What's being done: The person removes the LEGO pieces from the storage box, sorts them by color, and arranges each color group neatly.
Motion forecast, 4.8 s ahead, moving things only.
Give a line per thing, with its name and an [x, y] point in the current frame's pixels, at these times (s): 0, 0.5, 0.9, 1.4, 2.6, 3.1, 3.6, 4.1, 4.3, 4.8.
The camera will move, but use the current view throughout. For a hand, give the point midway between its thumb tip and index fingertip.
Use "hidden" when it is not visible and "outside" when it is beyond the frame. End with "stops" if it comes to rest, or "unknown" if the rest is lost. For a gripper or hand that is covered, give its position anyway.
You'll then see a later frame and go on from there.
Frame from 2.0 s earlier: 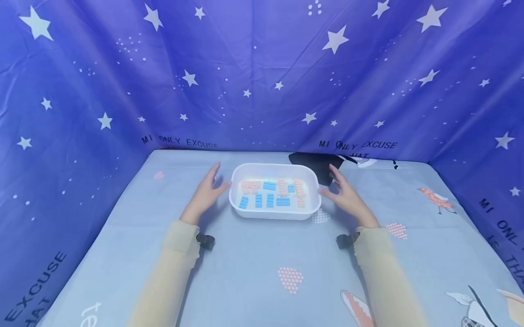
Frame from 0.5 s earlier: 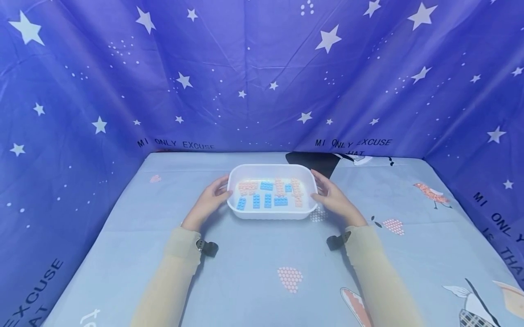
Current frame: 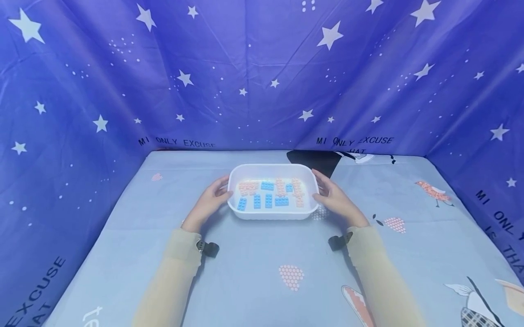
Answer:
right hand: [317, 182] [317, 182] [318, 178] [314, 166] [275, 173] [258, 183] [247, 195] [245, 201] [243, 203] [242, 206]

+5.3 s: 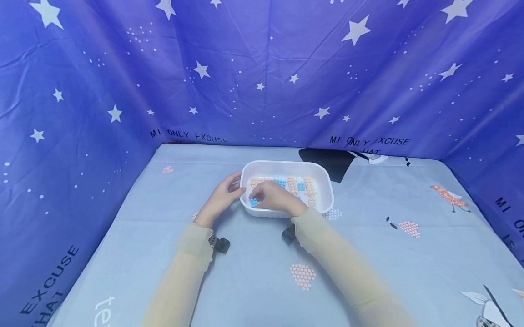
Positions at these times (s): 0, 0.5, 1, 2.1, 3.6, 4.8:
blue LEGO brick: [254, 201] [254, 198] [256, 193] [258, 202] [248, 234] [248, 239]
right hand: [255, 204] [255, 201] [257, 194] [257, 204] [247, 237] [246, 243]

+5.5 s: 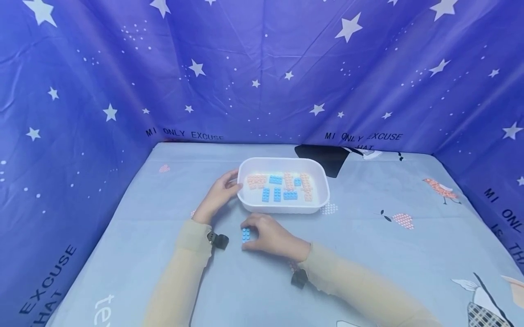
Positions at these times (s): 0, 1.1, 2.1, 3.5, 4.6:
right hand: [244, 239] [247, 218] [257, 194] [267, 193] [268, 196]

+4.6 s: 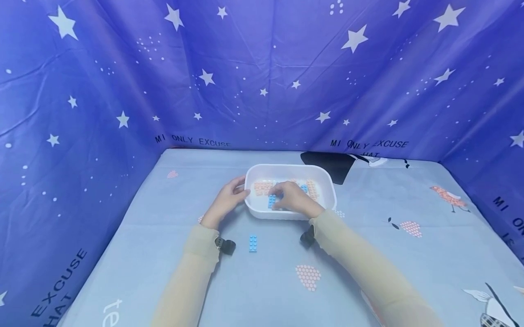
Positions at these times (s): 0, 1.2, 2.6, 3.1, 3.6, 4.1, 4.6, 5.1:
blue LEGO brick: [272, 202] [274, 196] [278, 199] [274, 212] [271, 225] [268, 233] [265, 239] [265, 241]
right hand: [274, 202] [277, 195] [279, 199] [275, 213] [271, 225] [268, 234] [266, 240] [266, 242]

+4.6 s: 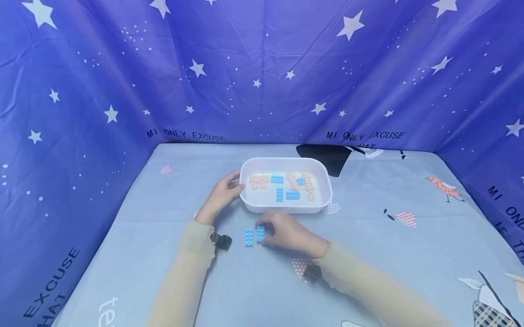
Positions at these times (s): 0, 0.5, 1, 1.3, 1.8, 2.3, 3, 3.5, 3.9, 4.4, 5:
right hand: [261, 235] [261, 238] [260, 238] [259, 238] [258, 232] [262, 215] [272, 185] [275, 177] [277, 176] [278, 176] [280, 179]

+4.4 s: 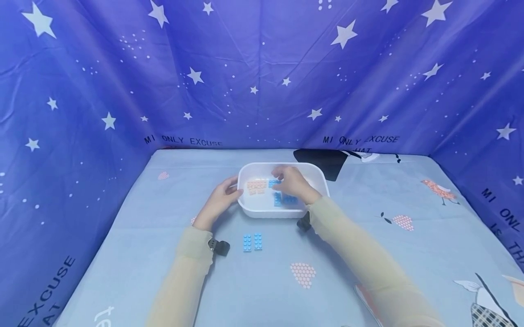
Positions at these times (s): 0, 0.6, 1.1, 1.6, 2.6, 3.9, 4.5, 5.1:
blue LEGO brick: [274, 183] [274, 184] [274, 184] [273, 184] [277, 183] [284, 207] [280, 225] [280, 233]
right hand: [276, 181] [278, 183] [279, 182] [279, 183] [282, 181] [289, 207] [285, 228] [284, 235]

